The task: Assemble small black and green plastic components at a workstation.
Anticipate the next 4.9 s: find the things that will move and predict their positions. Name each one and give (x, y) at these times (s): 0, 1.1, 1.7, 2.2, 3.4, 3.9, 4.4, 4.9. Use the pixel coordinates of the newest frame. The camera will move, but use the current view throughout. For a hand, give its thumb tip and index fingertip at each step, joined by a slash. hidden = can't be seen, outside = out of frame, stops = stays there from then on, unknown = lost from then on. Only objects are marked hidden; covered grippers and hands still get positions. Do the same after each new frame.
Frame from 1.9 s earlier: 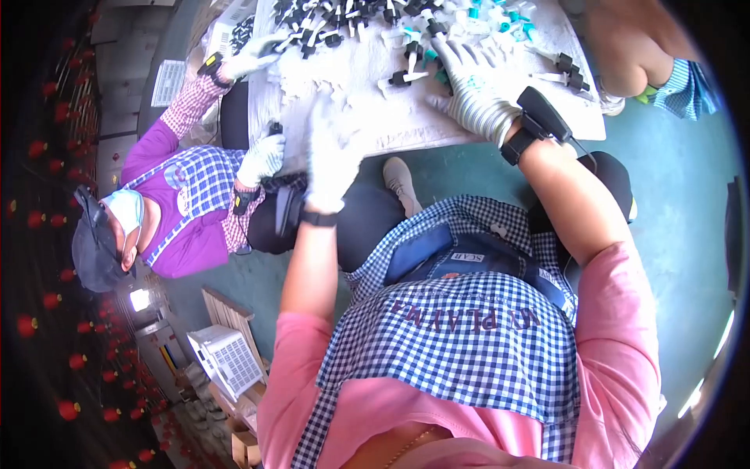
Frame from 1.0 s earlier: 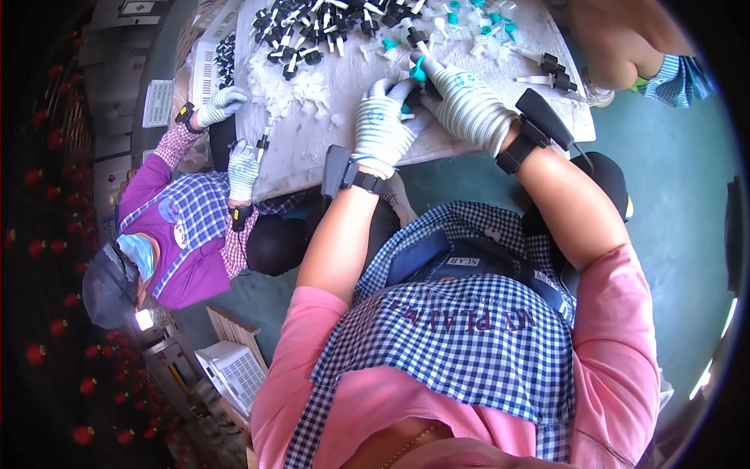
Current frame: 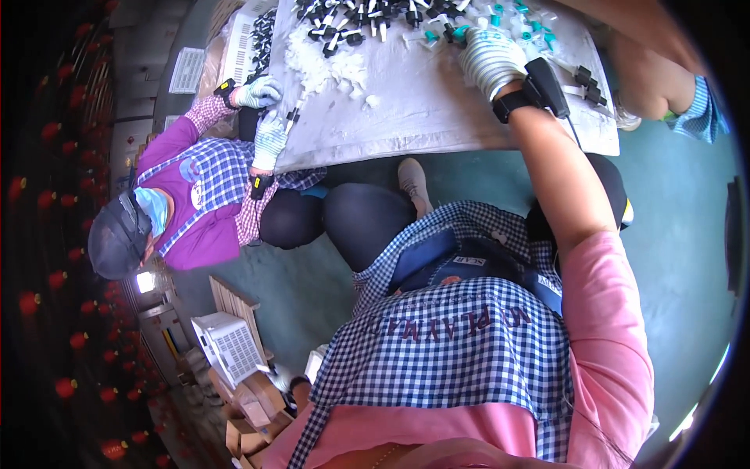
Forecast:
black pump with green head: (458, 36) (386, 111) (333, 181) hidden hidden hidden hidden hidden
black pump with white stem: hidden hidden hidden hidden hidden (400, 35) (404, 76) (444, 42)
left hand: (258, 361)/(252, 356) (400, 109)/(359, 82) (322, 168)/(287, 155) (287, 343)/(273, 343) (446, 61)/(431, 32) (404, 48)/(399, 26) (407, 93)/(402, 64) (399, 78)/(400, 62)
right hand: (455, 42)/(460, 38) (399, 139)/(396, 113) (381, 185)/(364, 132) (397, 146)/(379, 102) (431, 64)/(433, 42) (417, 98)/(417, 84) (419, 97)/(431, 89) (436, 54)/(439, 42)

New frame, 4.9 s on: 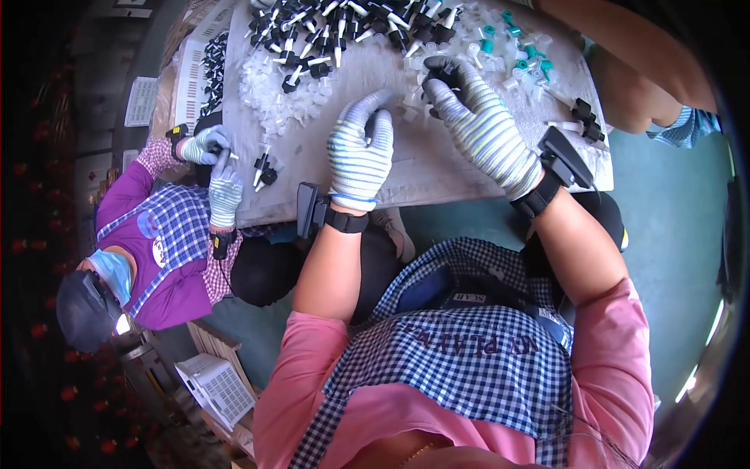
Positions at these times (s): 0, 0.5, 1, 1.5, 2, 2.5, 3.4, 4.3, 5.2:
black pump with white stem: (443, 74) (438, 119) (420, 127) (428, 133) hidden hidden (454, 95) stops
black pump with white stem: hidden (370, 100) (370, 100) (370, 100) (370, 100) (370, 100) hidden (401, 115) (404, 105)
left hand: (382, 114)/(382, 95) (411, 130)/(408, 114) (396, 108)/(402, 98) (409, 117)/(409, 109) (434, 110)/(436, 143) (439, 110)/(433, 134) (416, 95)/(412, 78) (378, 86)/(394, 71) (371, 106)/(374, 75)
right hand: (431, 88)/(430, 71) (429, 136)/(436, 114) (420, 141)/(429, 121) (421, 145)/(427, 121) (418, 175)/(403, 154) (419, 178)/(403, 153) (466, 125)/(450, 102) (396, 134)/(390, 116) (414, 112)/(403, 102)

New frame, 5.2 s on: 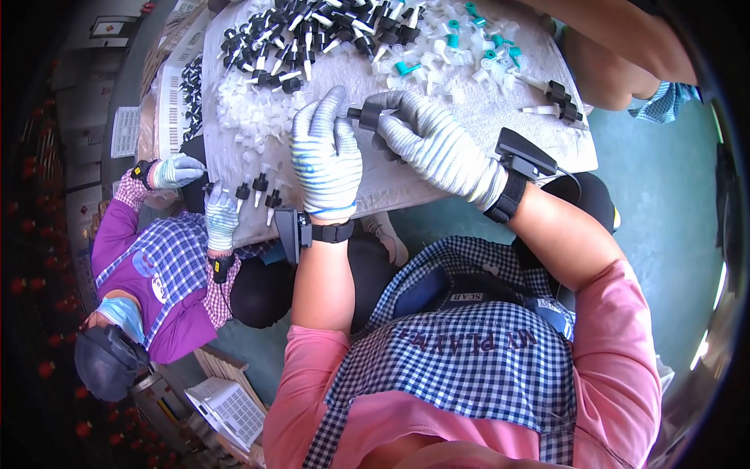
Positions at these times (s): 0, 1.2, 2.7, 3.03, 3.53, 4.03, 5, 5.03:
black pump with white stem: (370, 116) (398, 42) (377, 128) (377, 133) (377, 139) (378, 146) hidden hidden
clear plastic pump head: hidden (338, 99) (354, 118) (355, 124) (357, 133) (359, 141) hidden hidden
left hand: (338, 121)/(337, 89) (322, 107)/(324, 89) (352, 111)/(354, 105) (362, 119)/(365, 124) (417, 116)/(394, 112) (338, 81)/(352, 69) (360, 95)/(349, 76) (364, 100)/(353, 80)
right hand: (381, 122)/(370, 113) (413, 51)/(389, 37) (371, 143)/(375, 126) (368, 186)/(356, 157) (389, 179)/(380, 162) (377, 166)/(377, 140) (414, 122)/(423, 104) (414, 119)/(422, 102)

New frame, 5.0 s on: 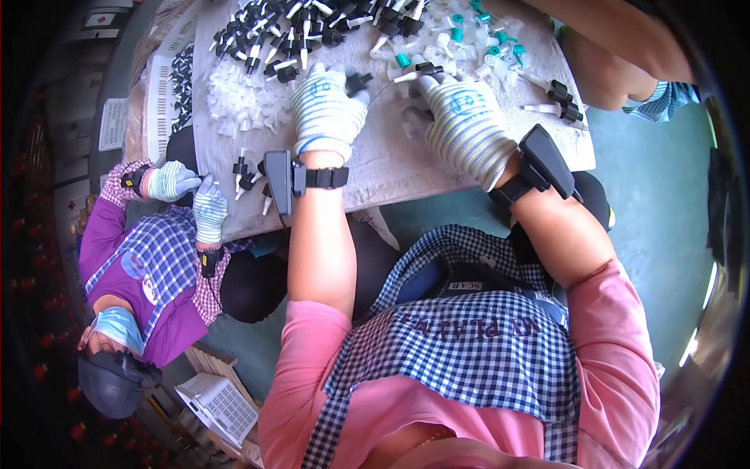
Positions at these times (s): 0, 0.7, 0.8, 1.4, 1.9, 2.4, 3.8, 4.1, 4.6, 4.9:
black pump with white stem: (356, 83) (371, 98) (373, 100) (390, 96) (379, 95) (363, 94) hidden hidden (383, 124) hidden
right hand: (412, 115)/(419, 97) (408, 100)/(412, 87) (409, 99)/(412, 87) (419, 89)/(413, 82) (411, 89)/(400, 75) (376, 124)/(375, 78) (376, 178)/(376, 162) (376, 179)/(375, 166) (366, 134)/(384, 111) (394, 109)/(409, 94)

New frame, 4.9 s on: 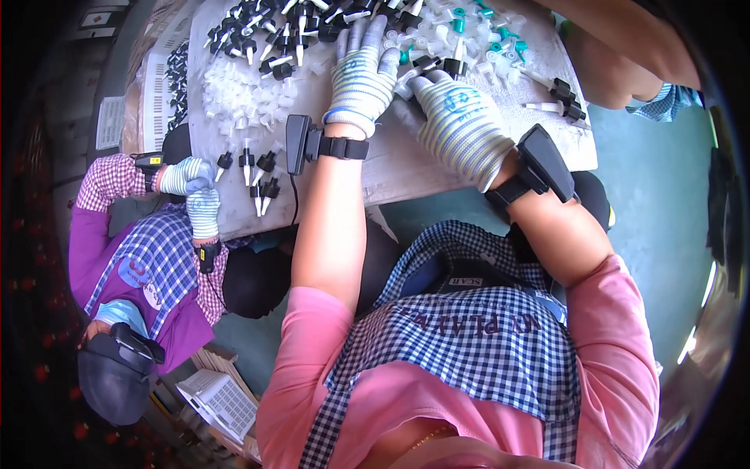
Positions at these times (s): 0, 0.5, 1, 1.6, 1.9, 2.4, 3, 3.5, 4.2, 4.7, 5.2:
black pump with white stem: hidden (376, 49) (407, 60) (386, 101) (385, 109) (389, 109) hidden hidden (430, 120) (442, 106) (444, 108)
black pump with white stem: hidden hidden hidden hidden hidden hidden hidden hidden hidden (345, 55) (394, 75)
left hand: (395, 49)/(388, 21) (380, 80)/(379, 70) (397, 100)/(394, 83) (345, 99)/(331, 86) (356, 102)/(343, 88) (361, 105)/(354, 93) (402, 107)/(398, 114) (423, 103)/(395, 118) (340, 48)/(317, 16) (351, 63)/(341, 42) (402, 100)/(393, 66)
right hand: (402, 107)/(416, 91) (419, 98)/(422, 75) (408, 66)/(398, 55) (382, 125)/(381, 106) (380, 132)/(381, 109) (382, 128)/(388, 110) (375, 175)/(369, 154) (390, 172)/(380, 157) (422, 127)/(421, 110) (449, 113)/(437, 100) (403, 77)/(397, 68)

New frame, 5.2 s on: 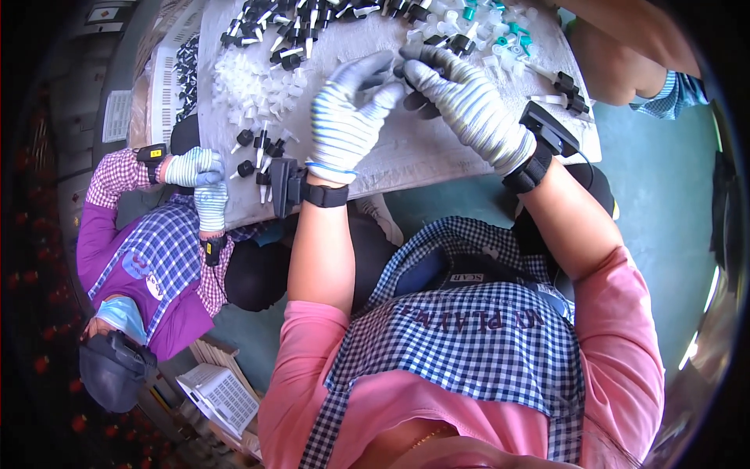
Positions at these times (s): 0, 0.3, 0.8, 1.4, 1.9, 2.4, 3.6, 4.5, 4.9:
black pump with white stem: (398, 70) (402, 65) (397, 126) (394, 125) (385, 139) hidden hidden hidden hidden
clear plastic pump head: hidden hidden hidden (378, 108) (361, 133) hidden hidden hidden hidden
bunch of black pumps with clear heads: hidden hidden hidden hidden hidden hidden hidden (463, 66) (469, 91)
left hand: (406, 95)/(397, 61) (369, 105)/(369, 96) (362, 105)/(360, 97) (370, 111)/(367, 105) (345, 94)/(360, 100) (422, 108)/(404, 122) (417, 63)/(424, 51) (461, 107)/(447, 43) (462, 115)/(451, 61)
right hand: (407, 72)/(402, 64) (393, 90)/(391, 68) (391, 146)/(395, 123) (393, 144)/(393, 121) (392, 157)/(384, 129) (395, 173)/(381, 152) (437, 116)/(425, 107) (486, 52)/(467, 37) (486, 69)/(472, 64)

